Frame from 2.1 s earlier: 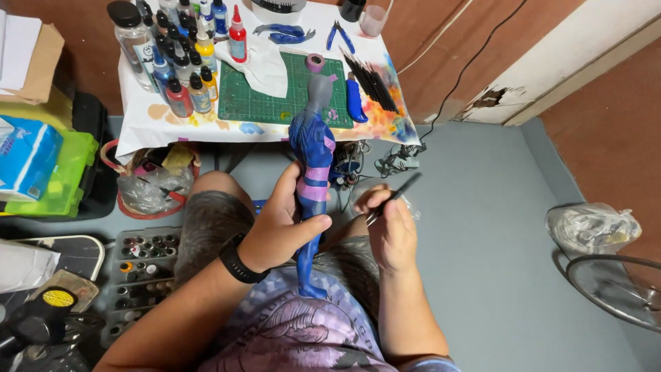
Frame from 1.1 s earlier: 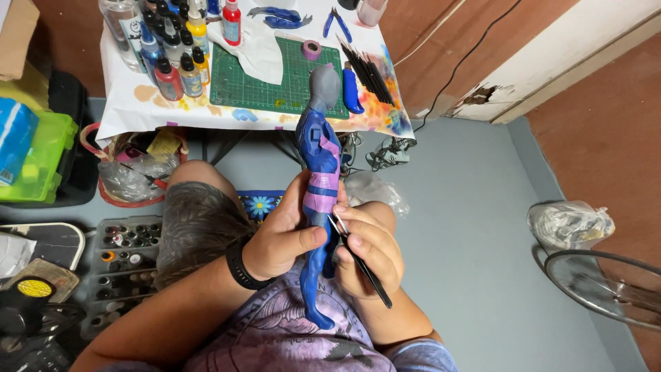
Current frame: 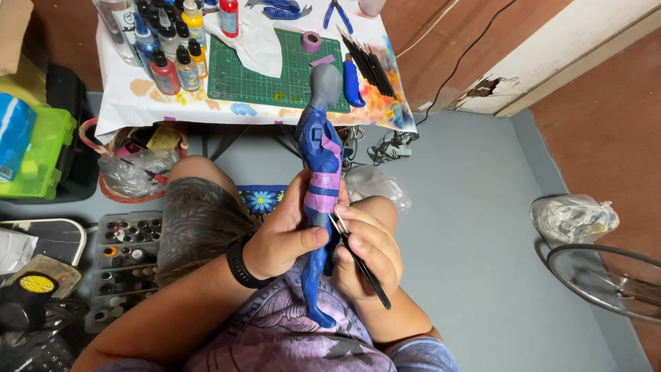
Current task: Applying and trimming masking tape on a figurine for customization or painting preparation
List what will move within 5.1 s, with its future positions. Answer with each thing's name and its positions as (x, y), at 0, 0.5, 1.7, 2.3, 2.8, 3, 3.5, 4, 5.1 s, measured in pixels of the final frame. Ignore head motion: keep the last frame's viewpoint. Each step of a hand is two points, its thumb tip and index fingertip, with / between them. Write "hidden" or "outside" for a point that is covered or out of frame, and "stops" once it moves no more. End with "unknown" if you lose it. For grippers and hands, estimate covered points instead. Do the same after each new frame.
blue figurine with gray head and purple tape: (322, 193) (323, 194) (322, 191) (323, 191) (323, 191) (323, 186) (332, 195) (336, 198) (338, 200)
black tweezers: (360, 262) (356, 261) (354, 258) (360, 255) (373, 246) (400, 234) (352, 239) (353, 229) (374, 223)
left hand: (325, 227)/(327, 164) (326, 229)/(327, 165) (327, 226)/(327, 166) (326, 224)/(327, 167) (327, 223)/(326, 165) (333, 221)/(326, 161) (342, 226)/(336, 161) (345, 229)/(342, 169) (347, 231)/(343, 168)
right hand: (340, 251)/(350, 238) (337, 246)/(344, 237) (335, 241)/(342, 234) (342, 241)/(348, 233) (360, 242)/(365, 229) (389, 225)/(374, 210) (343, 208)/(344, 207) (337, 240)/(352, 216) (362, 214)/(354, 208)

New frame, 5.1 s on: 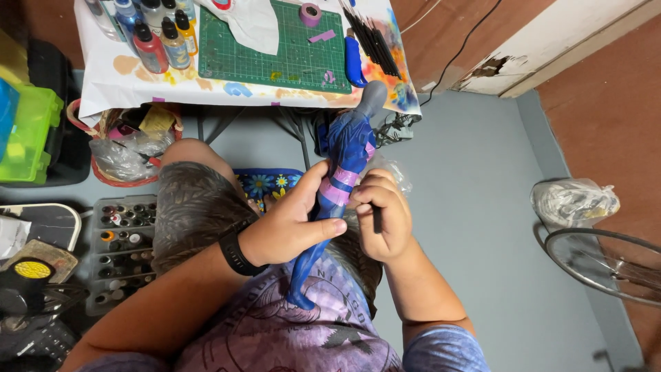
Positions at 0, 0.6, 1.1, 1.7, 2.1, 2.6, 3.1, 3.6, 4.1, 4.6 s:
blue figurine with gray head and purple tape: (338, 190) (303, 183) (310, 190) (308, 194) stops
black tweezers: (376, 215) (351, 214) (350, 214) (346, 222) (345, 225) (343, 231) (338, 239) (347, 229) (341, 231) (341, 237)
left hand: (347, 222)/(343, 156) (340, 204)/(305, 166) (301, 193)/(305, 181) (303, 202)/(303, 189) (299, 191)/(300, 190) (295, 194)/(302, 190) (278, 194)/(300, 194) (302, 197)/(299, 191) (327, 204)/(303, 192) (319, 200)/(304, 195)
right hand: (364, 206)/(355, 199) (321, 206)/(331, 199) (322, 202)/(329, 198) (327, 202)/(327, 206) (325, 207)/(327, 209) (325, 211)/(325, 210) (324, 214)/(323, 211) (326, 214)/(334, 201) (328, 210)/(326, 208) (329, 214)/(326, 210)

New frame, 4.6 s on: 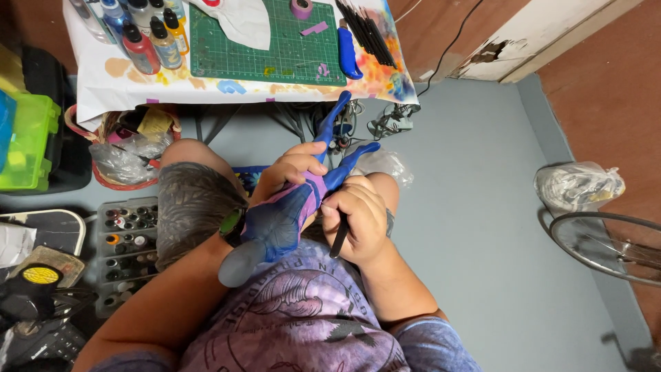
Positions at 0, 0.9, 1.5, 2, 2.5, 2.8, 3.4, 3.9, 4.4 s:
blue figurine with gray head and purple tape: (307, 191) (272, 162) (278, 176) (284, 179) (284, 178) (281, 179) (297, 173) (299, 179) (280, 192)
black tweezers: (341, 230) (424, 173) (332, 173) (331, 175) (333, 179) (353, 181) (328, 207) (342, 199) (332, 221)
left hand: (317, 194)/(301, 189) (279, 182)/(279, 146) (264, 168)/(292, 151) (269, 175)/(293, 154) (267, 174)/(292, 153) (269, 172)/(292, 156) (280, 173)/(298, 151) (298, 191)/(295, 137) (285, 201)/(289, 170)
right hand: (327, 207)/(324, 204) (423, 168)/(406, 166) (300, 182)/(312, 158) (297, 179)/(311, 159) (299, 181)/(309, 166) (342, 178)/(330, 173) (297, 184)/(294, 181) (317, 189)/(313, 173) (295, 208)/(305, 193)

